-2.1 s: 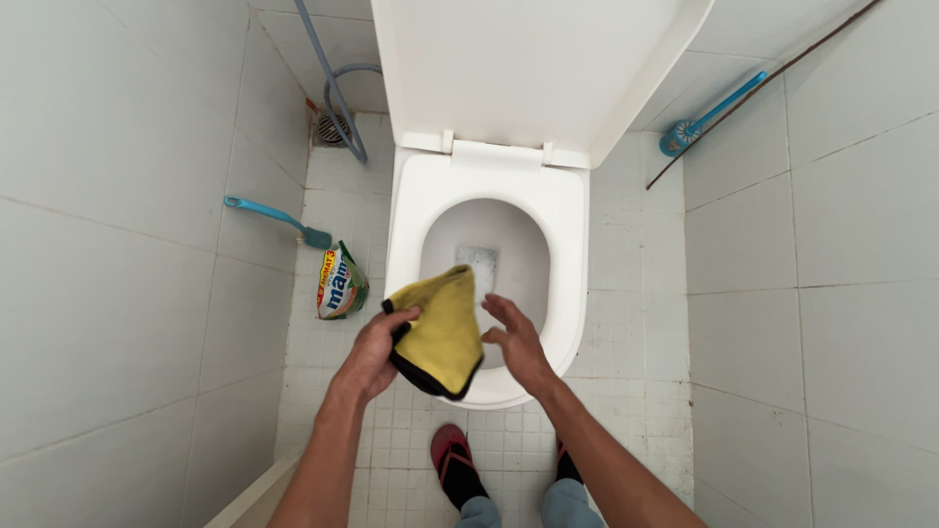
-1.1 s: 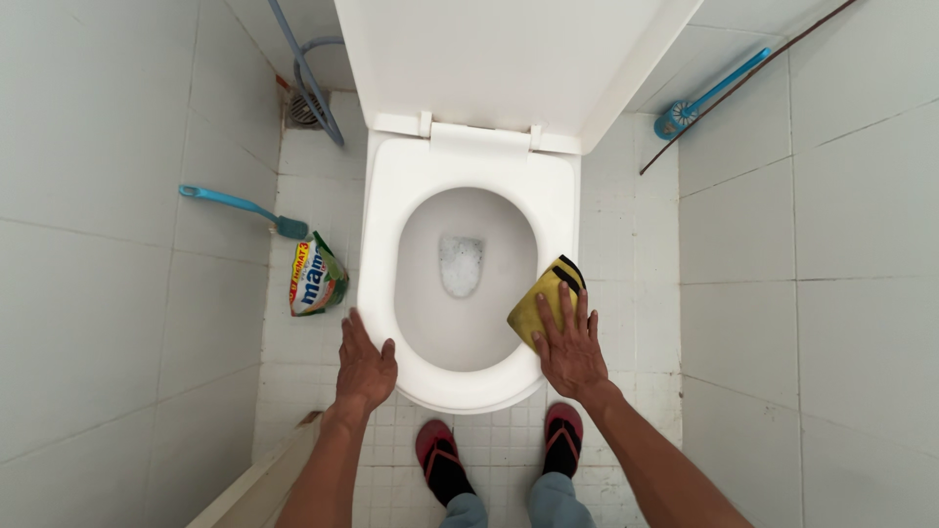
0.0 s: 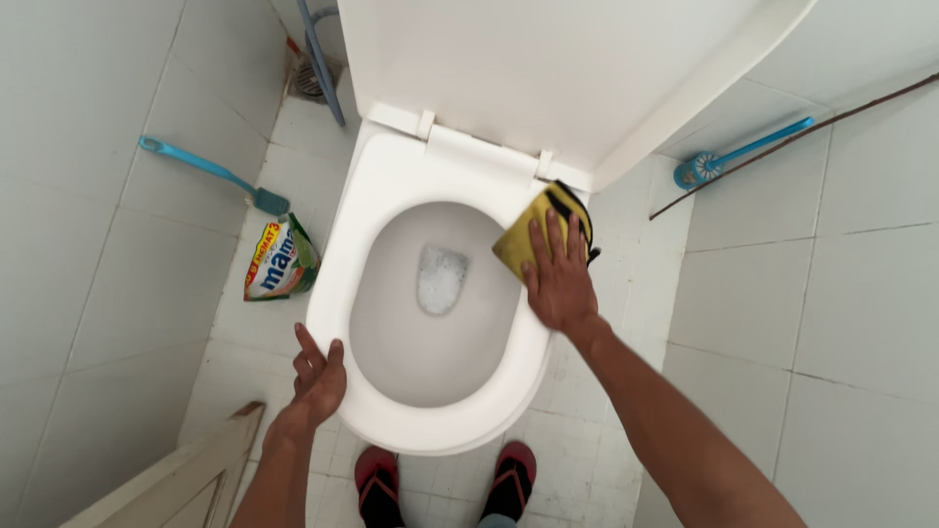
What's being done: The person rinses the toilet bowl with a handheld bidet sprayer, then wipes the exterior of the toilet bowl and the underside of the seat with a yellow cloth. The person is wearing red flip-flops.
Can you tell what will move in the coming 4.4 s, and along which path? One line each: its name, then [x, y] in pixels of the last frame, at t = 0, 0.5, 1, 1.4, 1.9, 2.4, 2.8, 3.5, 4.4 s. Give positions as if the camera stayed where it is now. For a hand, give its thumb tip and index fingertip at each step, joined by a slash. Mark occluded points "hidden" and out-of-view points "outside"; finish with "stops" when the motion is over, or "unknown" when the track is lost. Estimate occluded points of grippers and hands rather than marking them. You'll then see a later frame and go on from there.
yellow cloth with black trim: [544, 232] [532, 301] [529, 198] [438, 143] [513, 186] [520, 186] [405, 169] [353, 207] [363, 419]
left hand: [336, 343]/[298, 333] [343, 342]/[300, 329] [340, 344]/[300, 332] [343, 338]/[302, 331] [342, 341]/[304, 331] [340, 340]/[301, 331] [341, 339]/[303, 330] [342, 343]/[299, 332] [292, 353]/[283, 328]
right hand: [527, 265]/[537, 222] [502, 335]/[532, 283] [502, 223]/[504, 181] [414, 176]/[399, 135] [494, 221]/[477, 184] [497, 223]/[485, 181] [382, 197]/[373, 158] [326, 238]/[317, 197] [336, 465]/[323, 412]

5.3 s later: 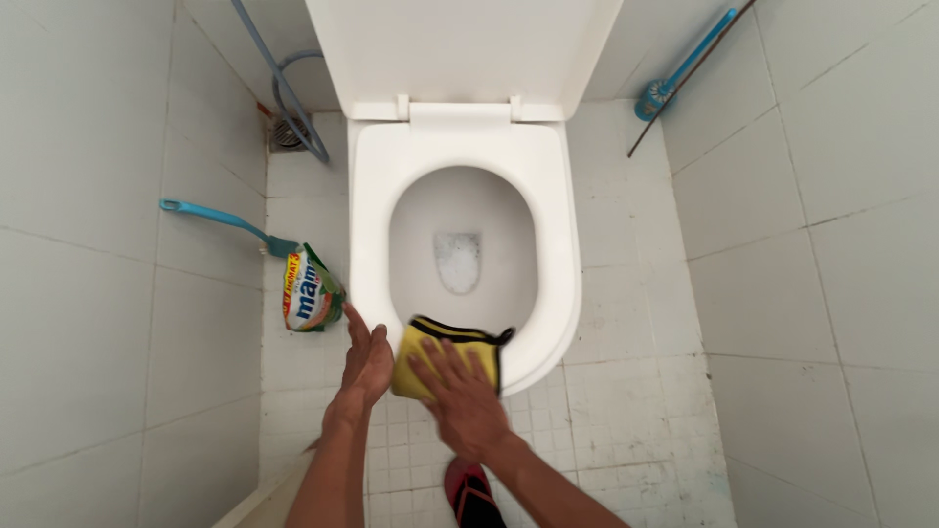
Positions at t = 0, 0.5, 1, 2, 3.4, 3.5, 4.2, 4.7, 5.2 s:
yellow cloth with black trim: [448, 359] [558, 291] [553, 190] [547, 337] outside outside outside outside hidden
left hand: [377, 324]/[345, 304] [393, 330]/[352, 309] [389, 354]/[388, 335] [387, 367]/[350, 353] outside outside unknown
right hand: [423, 400]/[413, 356] [532, 318]/[547, 274] [533, 216]/[553, 173] [534, 377]/[533, 355] outside outside outside outside unknown

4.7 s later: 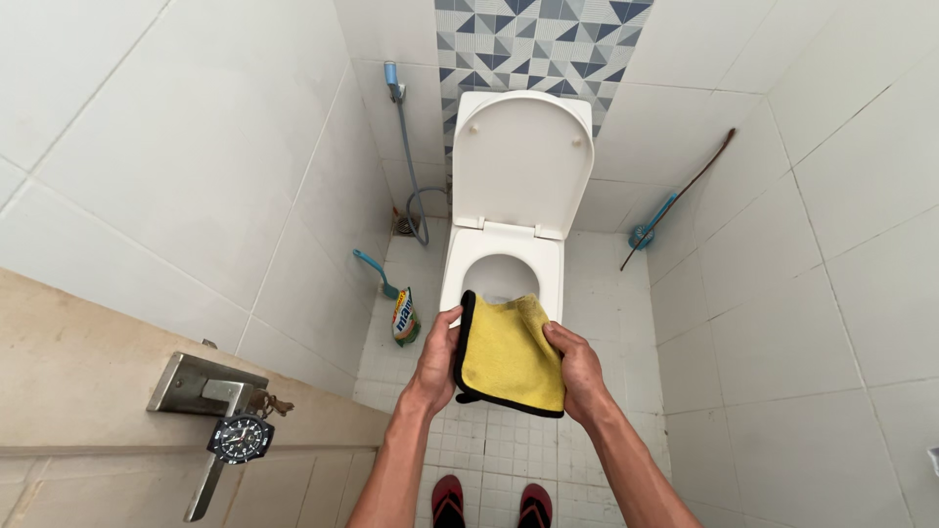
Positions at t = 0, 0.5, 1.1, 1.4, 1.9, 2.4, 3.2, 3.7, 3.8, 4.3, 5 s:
yellow cloth with black trim: [509, 353] [519, 352] [522, 340] [527, 341] [525, 339] [529, 348] [621, 324] [629, 307] [622, 301] [579, 271] [574, 287]
left hand: [453, 309]/[496, 327] [488, 313]/[505, 324] [488, 333]/[491, 292] [494, 325]/[495, 300] [495, 335]/[492, 278] [503, 334]/[499, 307] [473, 313]/[471, 306] [460, 282]/[459, 278] [460, 274]/[458, 268] [475, 230]/[473, 219] [473, 296]/[464, 285]
right hand: [551, 327]/[543, 325] [557, 327]/[536, 323] [562, 343]/[548, 335] [564, 347]/[550, 336] [567, 352]/[554, 338] [561, 347]/[555, 340] [642, 327]/[624, 315] [637, 284]/[640, 289] [630, 276]/[634, 283] [593, 251]/[595, 254] [571, 298]/[568, 276]

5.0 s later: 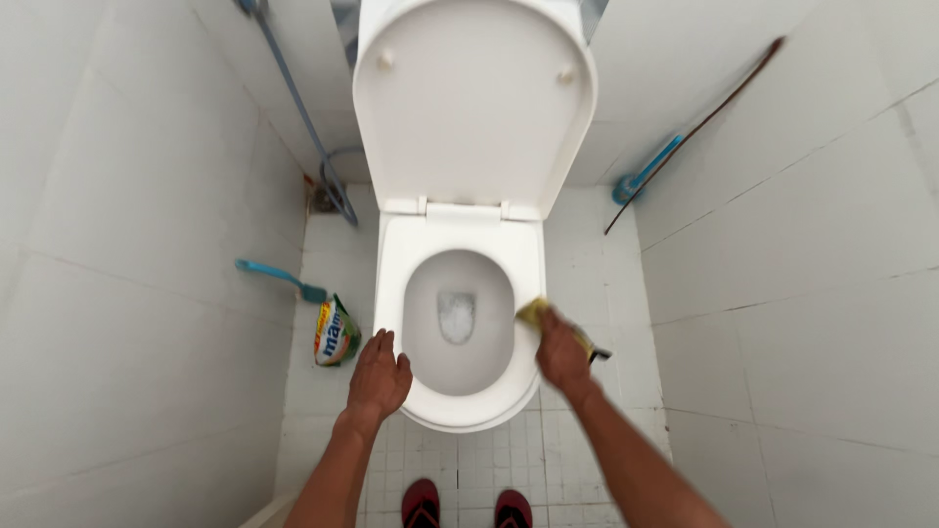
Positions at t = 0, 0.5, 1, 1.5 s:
yellow cloth with black trim: [552, 324] [531, 339] [536, 258] [511, 243]
left hand: [402, 360]/[388, 338] [405, 380]/[392, 356] [401, 390]/[390, 356] [400, 393]/[386, 355]
right hand: [548, 340]/[543, 308] [523, 371]/[517, 339] [521, 271]/[524, 250] [478, 249]/[483, 227]

